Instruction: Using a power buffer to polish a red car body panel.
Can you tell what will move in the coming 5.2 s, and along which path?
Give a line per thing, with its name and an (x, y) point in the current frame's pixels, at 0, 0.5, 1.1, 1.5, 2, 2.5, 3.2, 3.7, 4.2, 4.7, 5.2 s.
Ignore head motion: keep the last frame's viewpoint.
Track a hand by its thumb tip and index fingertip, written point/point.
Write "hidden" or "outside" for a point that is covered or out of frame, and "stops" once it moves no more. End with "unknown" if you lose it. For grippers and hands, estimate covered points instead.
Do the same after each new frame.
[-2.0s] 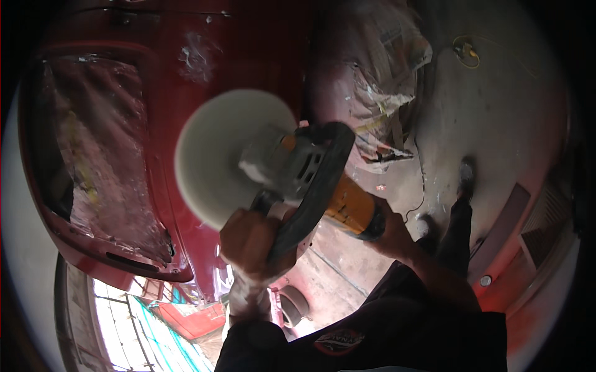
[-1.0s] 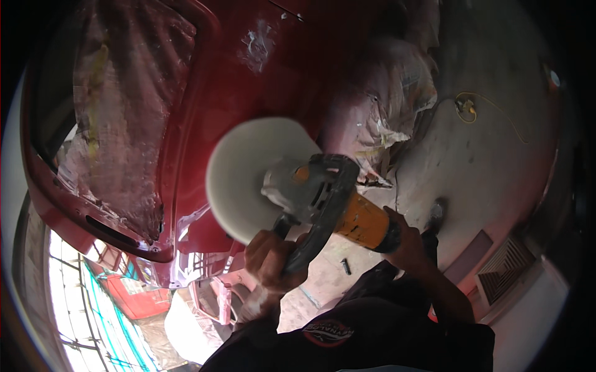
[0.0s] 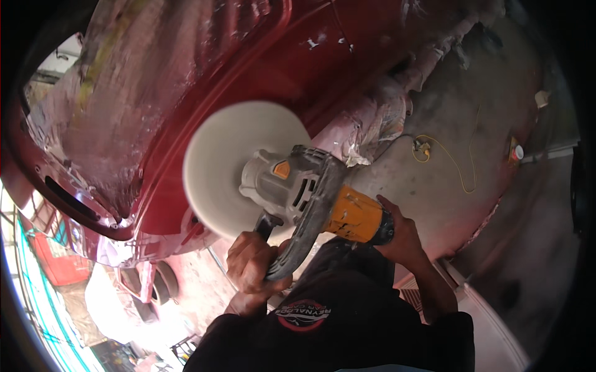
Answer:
orange power buffer with white pad: (305, 191) (386, 104) (318, 159) (250, 225) (350, 135) (372, 113) (251, 224) (381, 98) (377, 130) (400, 127) (436, 56)
left hand: (287, 244)/(271, 246) (378, 148)/(368, 151) (308, 230)/(292, 237) (252, 287)/(242, 284) (346, 197)/(332, 205) (374, 167)/(363, 173) (250, 273)/(243, 284) (380, 146)/(379, 134) (381, 177)/(384, 165) (409, 157)/(414, 147) (448, 65)/(447, 56)
right hand: (370, 239)/(380, 195) (431, 189)/(440, 148) (396, 197)/(397, 152) (343, 221)/(330, 181) (416, 186)/(419, 141) (432, 174)/(437, 134) (348, 222)/(337, 181) (420, 187)/(434, 151) (393, 212)/(405, 178) (410, 210)/(423, 178) (448, 155)/(457, 128)

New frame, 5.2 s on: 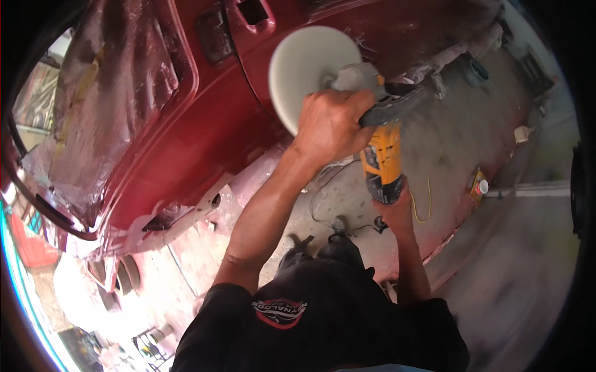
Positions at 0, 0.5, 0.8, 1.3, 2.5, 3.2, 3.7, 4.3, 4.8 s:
orange power buffer with white pad: (371, 102) (330, 138) (376, 94) (335, 135) (387, 101) (378, 105) (314, 150) (166, 248) (219, 191)
left hand: (366, 121)/(363, 113) (320, 174)/(314, 172) (381, 115)/(376, 101) (318, 180)/(315, 169) (397, 128)/(398, 114) (399, 143)/(399, 128) (286, 205)/(268, 209) (162, 283)/(160, 288) (209, 246)/(203, 251)
right hand: (374, 199)/(392, 173) (364, 211)/(377, 181) (382, 192)/(400, 166) (359, 216)/(377, 183) (390, 174)/(404, 150) (384, 193)/(400, 174) (364, 212)/(376, 178) (259, 238)/(230, 209) (322, 206)/(311, 167)

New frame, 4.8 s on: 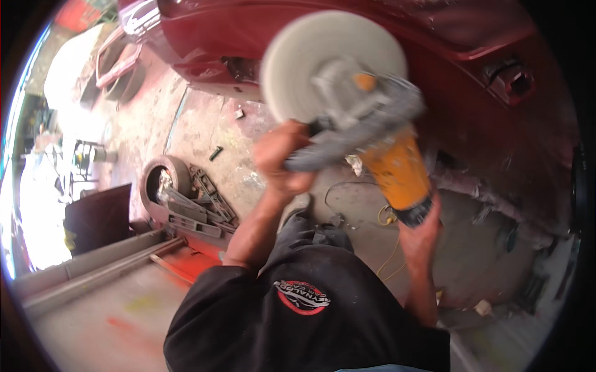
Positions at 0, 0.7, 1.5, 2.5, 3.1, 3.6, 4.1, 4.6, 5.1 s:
orange power buffer with white pad: (365, 116) (256, 88) (134, 80) (121, 76) (130, 79) (127, 49) (179, 85) (360, 116) (394, 128)
left hand: (314, 148)/(302, 145) (215, 120)/(204, 130) (121, 111)/(130, 118) (107, 108)/(117, 116) (112, 112)/(121, 123) (99, 88)/(108, 103) (161, 120)/(162, 125) (316, 157)/(305, 157) (347, 162)/(334, 163)
right hand: (400, 210)/(430, 181) (352, 175)/(366, 122) (214, 91)/(189, 48) (200, 86)/(170, 44) (222, 95)/(190, 49) (221, 77)/(204, 22) (293, 124)/(267, 67) (415, 199)/(439, 168) (438, 224)/(466, 195)

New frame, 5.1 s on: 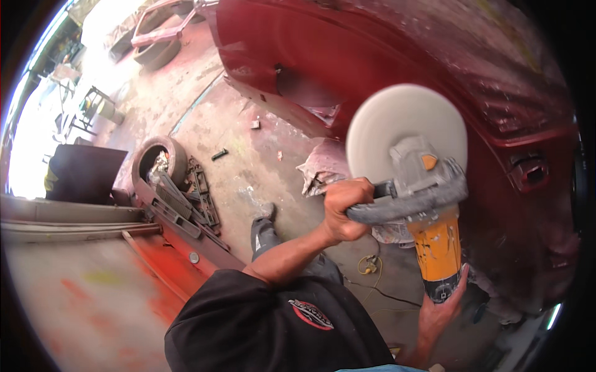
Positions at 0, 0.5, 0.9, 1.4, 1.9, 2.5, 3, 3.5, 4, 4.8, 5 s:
orange power buffer with white pad: (424, 191) (295, 102) (228, 62) (189, 51) (174, 36) outside (210, 40) (303, 92) (259, 113) (242, 102) (266, 113)
left hand: (377, 210)/(365, 208) (256, 122)/(248, 130) (200, 86)/(202, 94) (171, 78)/(176, 92) (157, 65)/(161, 77) (173, 3)/(166, 15) (177, 67)/(177, 72) (272, 126)/(261, 136) (242, 138)/(243, 147) (219, 125)/(215, 132) (232, 137)/(224, 142)
right hand: (432, 286)/(465, 265) (379, 209)/(398, 151) (332, 136)/(323, 66) (281, 86)/(257, 29) (257, 61)/(235, 17) (300, 71)/(322, 7) (301, 100)/(297, 44) (403, 177)/(407, 116) (347, 154)/(328, 103) (315, 143)/(307, 99) (336, 173)/(338, 129)

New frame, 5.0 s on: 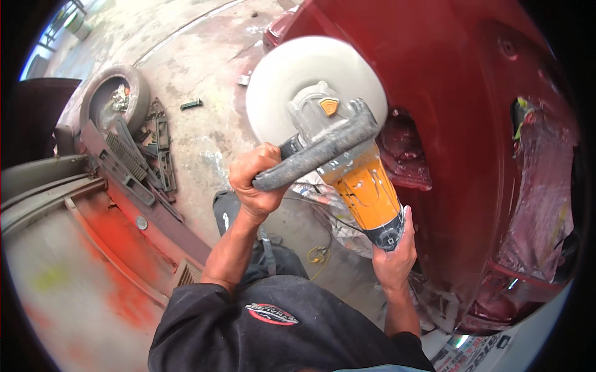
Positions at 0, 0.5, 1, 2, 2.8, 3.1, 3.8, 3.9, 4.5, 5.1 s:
orange power buffer with white pad: (340, 144) (306, 96) (273, 141) (353, 280) (400, 285) (414, 297) (401, 287) (397, 284) (410, 299) (398, 290)
left hand: (287, 166)/(275, 171) (249, 106)/(236, 114) (226, 157)/(218, 163) (355, 313)/(366, 310) (408, 316)/(414, 319) (424, 320)/(428, 322) (406, 318)/(412, 321) (402, 317)/(409, 320) (415, 319)/(420, 321) (406, 318)/(409, 321)
right hand: (379, 237)/(407, 206) (353, 206)/(387, 169) (333, 230)/(356, 190) (290, 303)/(311, 292) (335, 299)/(361, 289) (354, 310)/(370, 303) (342, 300)/(358, 291) (337, 301)/(354, 288) (362, 302)/(370, 297) (348, 301)/(362, 293)

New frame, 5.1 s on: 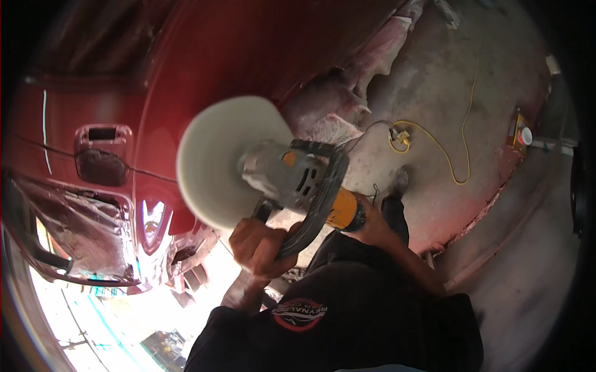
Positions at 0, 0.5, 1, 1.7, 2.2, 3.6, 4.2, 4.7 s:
orange power buffer with white pad: (298, 181) (296, 174) (387, 27) (316, 128) (415, 7) (328, 107) outside hidden
left hand: (288, 230)/(282, 234) (288, 222)/(281, 226) (386, 27)/(381, 20) (310, 177)/(305, 184) (432, 0)/outside (355, 133)/(333, 147) outside unknown
right hand: (341, 231)/(348, 193) (342, 233)/(348, 194) (384, 144)/(398, 110) (366, 212)/(369, 168) (442, 121)/(443, 86) (417, 157)/(406, 105) (467, 67)/(465, 35) (479, 19)/(477, 1)

